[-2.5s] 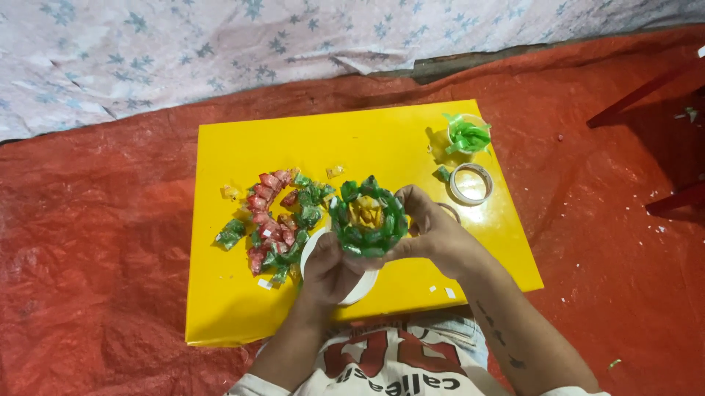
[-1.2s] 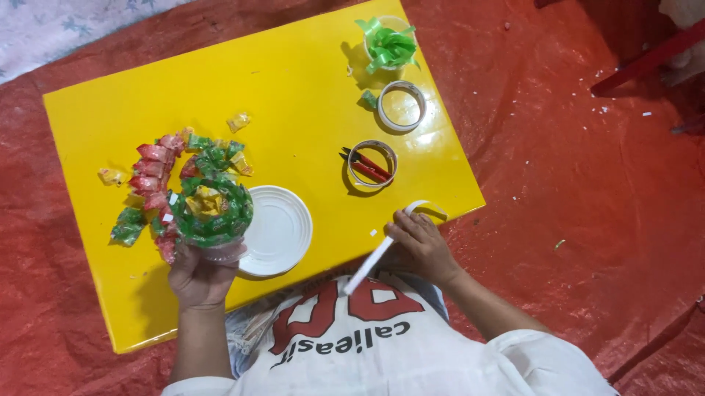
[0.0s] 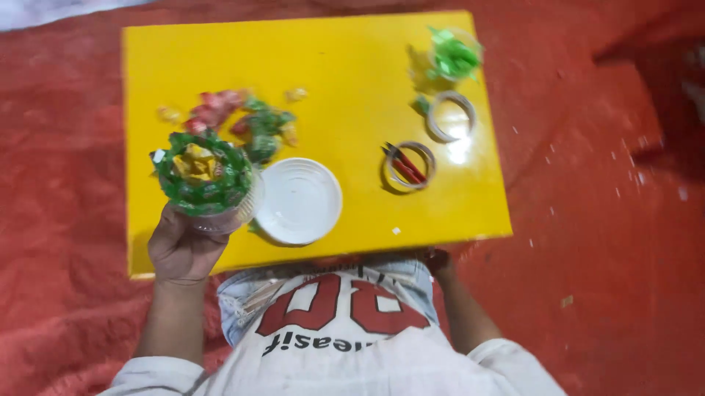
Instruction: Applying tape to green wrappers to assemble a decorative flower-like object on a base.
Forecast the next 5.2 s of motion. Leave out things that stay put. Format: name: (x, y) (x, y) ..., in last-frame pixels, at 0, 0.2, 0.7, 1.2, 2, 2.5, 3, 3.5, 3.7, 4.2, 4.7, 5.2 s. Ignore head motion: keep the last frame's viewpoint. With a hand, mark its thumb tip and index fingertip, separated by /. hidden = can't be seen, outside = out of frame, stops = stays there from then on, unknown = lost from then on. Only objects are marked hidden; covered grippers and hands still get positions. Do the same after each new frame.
green and yellow wrapper flower on a clear cup: (206, 181) (149, 212) (23, 253) (206, 239) (259, 236) (259, 214) (278, 190) (259, 182) stops
green candy wrapper: hidden hidden hidden hidden hidden hidden hidden hidden hidden (195, 201) (228, 182) (234, 170)
left hand: (171, 209)/(181, 183) (141, 234)/(152, 207) (100, 260)/(106, 224) (247, 218)/(248, 218) (255, 217)/(257, 192) (260, 206)/(266, 192) (276, 206)/(271, 181) (231, 205)/(229, 188) (226, 201)/(226, 197) (184, 205)/(187, 192) (245, 207)/(210, 171) (211, 190)/(219, 172)
right hand: (420, 256)/(427, 255) (411, 253)/(417, 251) (420, 246)/(419, 246) (314, 193)/(307, 191) (315, 198)/(309, 188) (323, 191)/(318, 183) (349, 181)/(340, 172) (371, 175)/(366, 167) (359, 169)/(355, 162) (204, 220)/(193, 193) (235, 188)/(231, 182) (248, 175)/(245, 178)

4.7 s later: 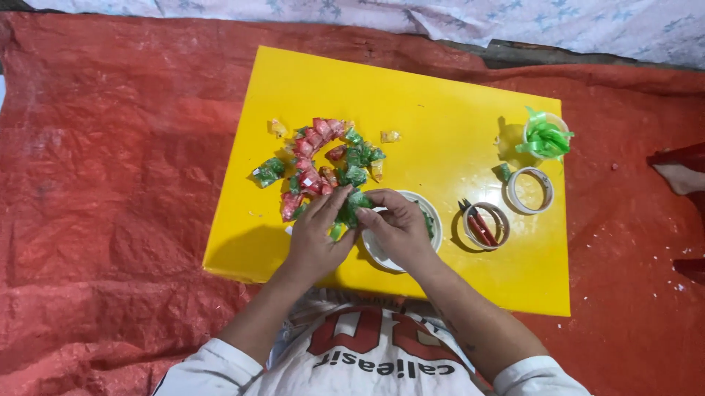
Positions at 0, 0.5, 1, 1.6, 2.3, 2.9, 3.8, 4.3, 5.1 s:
green candy wrapper: (357, 201) (371, 194) (364, 202) (423, 211) (413, 240) (409, 254) (440, 225) (400, 207) (402, 212)
left hand: (357, 228)/(351, 187) (352, 205)/(363, 192) (337, 195)/(348, 186) (313, 170)/(314, 161) (397, 238)/(402, 218) (405, 242)/(403, 250) (381, 225)/(389, 202) (393, 223)/(404, 217) (386, 228)/(400, 211)
right hand: (360, 209)/(357, 202) (376, 203)/(370, 204) (378, 210)/(365, 218) (430, 209)/(418, 218) (426, 242)/(424, 227) (412, 256)/(412, 250) (440, 229)/(447, 219) (406, 233)/(400, 219) (406, 217)/(400, 213)

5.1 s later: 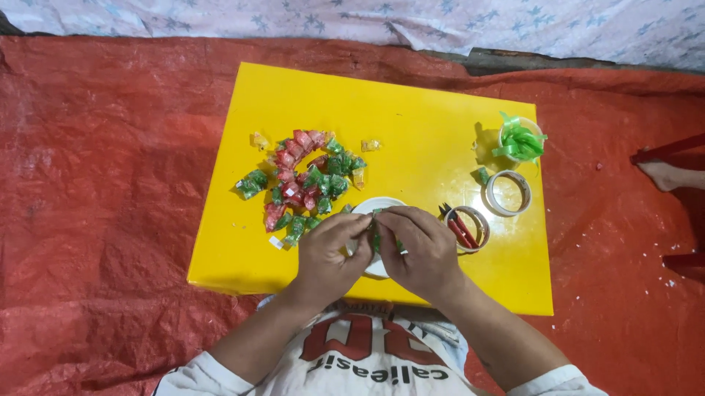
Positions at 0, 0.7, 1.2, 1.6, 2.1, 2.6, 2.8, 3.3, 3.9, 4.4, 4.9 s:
green and yellow wrapper flower on a clear cup: (390, 231) (390, 231) (390, 231) (390, 231) (390, 231) (390, 231) (404, 236) (415, 234) (412, 232) (415, 231) (422, 210)
green candy wrapper: (376, 220) (379, 216) (382, 206) (380, 213) (451, 203) (438, 212) (433, 215) (422, 223) (421, 217) (420, 214) (443, 220)
left hand: (362, 236)/(374, 219) (372, 230)/(380, 215) (371, 215)/(377, 205) (369, 220)/(371, 207) (323, 225)/(348, 215) (306, 229)/(339, 230) (314, 222)/(340, 231) (341, 224)/(366, 233) (371, 239)/(380, 241) (381, 230)/(385, 233) (392, 228)/(392, 222)
right hand: (379, 224)/(372, 221) (389, 217)/(378, 215) (384, 222)/(384, 214) (377, 235)/(383, 225) (457, 209)/(448, 198) (400, 249)/(400, 245) (405, 244)/(398, 241) (430, 218)/(420, 219) (430, 208)/(419, 207) (427, 206)/(416, 202) (442, 229)/(448, 213)

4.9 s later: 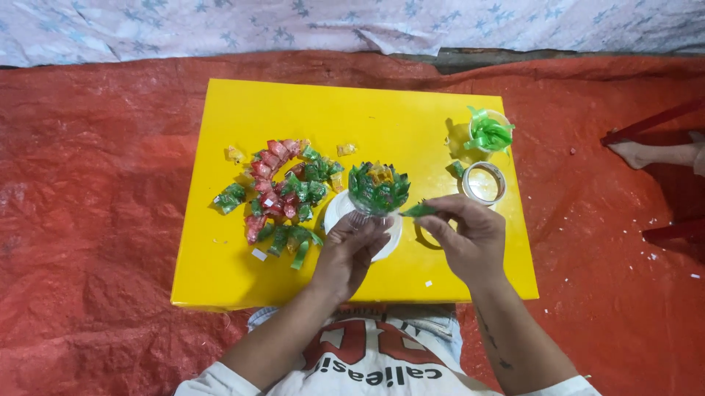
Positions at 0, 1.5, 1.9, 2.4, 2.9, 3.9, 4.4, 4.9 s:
green and yellow wrapper flower on a clear cup: (378, 192) (376, 187) (383, 187) (392, 199) (393, 193) (379, 191) (360, 184) (232, 165)
green candy wrapper: (419, 210) (380, 219) (378, 216) hidden hidden hidden hidden hidden
left hand: (372, 224)/(371, 218) (373, 234)/(376, 210) (368, 225)/(375, 210) (359, 220)/(369, 205) (363, 225)/(370, 210) (341, 195)/(357, 196) (318, 192)/(343, 191) (204, 197)/(214, 183)
right hand: (418, 219)/(423, 203) (391, 222)/(395, 217) (385, 225)/(405, 221) (375, 236)/(410, 197) (380, 221)/(385, 215) (373, 236)/(417, 178) (358, 224)/(400, 163) (321, 193)/(320, 181)

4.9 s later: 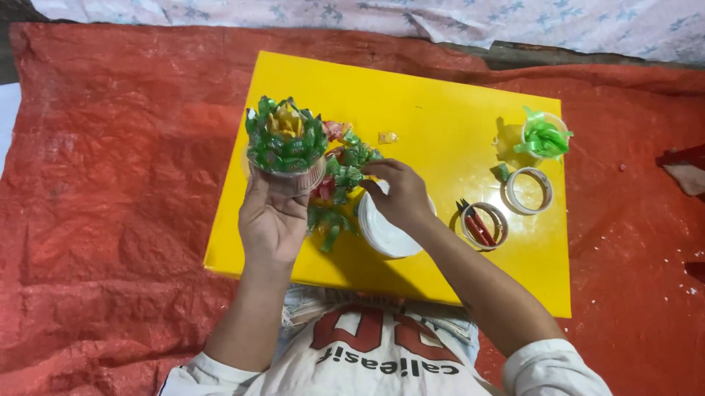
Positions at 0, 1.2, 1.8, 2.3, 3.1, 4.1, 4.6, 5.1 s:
green and yellow wrapper flower on a clear cup: (285, 143) (451, 208) (422, 221) (407, 217) (416, 232) stops
green candy wrapper: hidden hidden hidden hidden (329, 177) (347, 188) (311, 165) (311, 174)
red candy wrapper: hidden hidden hidden hidden hidden (363, 211) (383, 212) (326, 191)
left hand: (252, 171)/(263, 158) (389, 209)/(395, 199) (370, 227)/(376, 220) (346, 207)/(346, 197) (319, 170)/(323, 161) (344, 183)/(342, 178) (311, 168)/(312, 162) (304, 177)/(304, 162)
right hand: (361, 181)/(362, 168) (460, 220)/(437, 218) (404, 261)/(418, 223) (412, 254)/(420, 223) (442, 242)/(446, 210) (373, 205)/(365, 195) (388, 203)/(388, 180) (344, 191)/(340, 165)

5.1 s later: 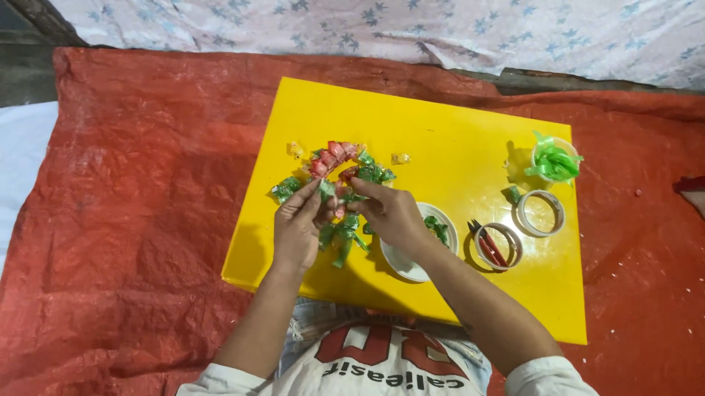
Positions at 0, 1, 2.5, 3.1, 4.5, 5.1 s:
green candy wrapper: (326, 190) (372, 264) (363, 225) (370, 227) (367, 219) (364, 206)
left hand: (319, 193)/(319, 179) (366, 276)/(373, 262) (362, 232)/(357, 214) (372, 236)/(360, 222) (357, 221)/(355, 213) (353, 203)/(359, 199)
right hand: (357, 208)/(353, 183) (520, 187)/(495, 190) (410, 222)/(406, 227) (384, 243)/(387, 232) (419, 232)/(408, 240) (460, 378)/(464, 374)

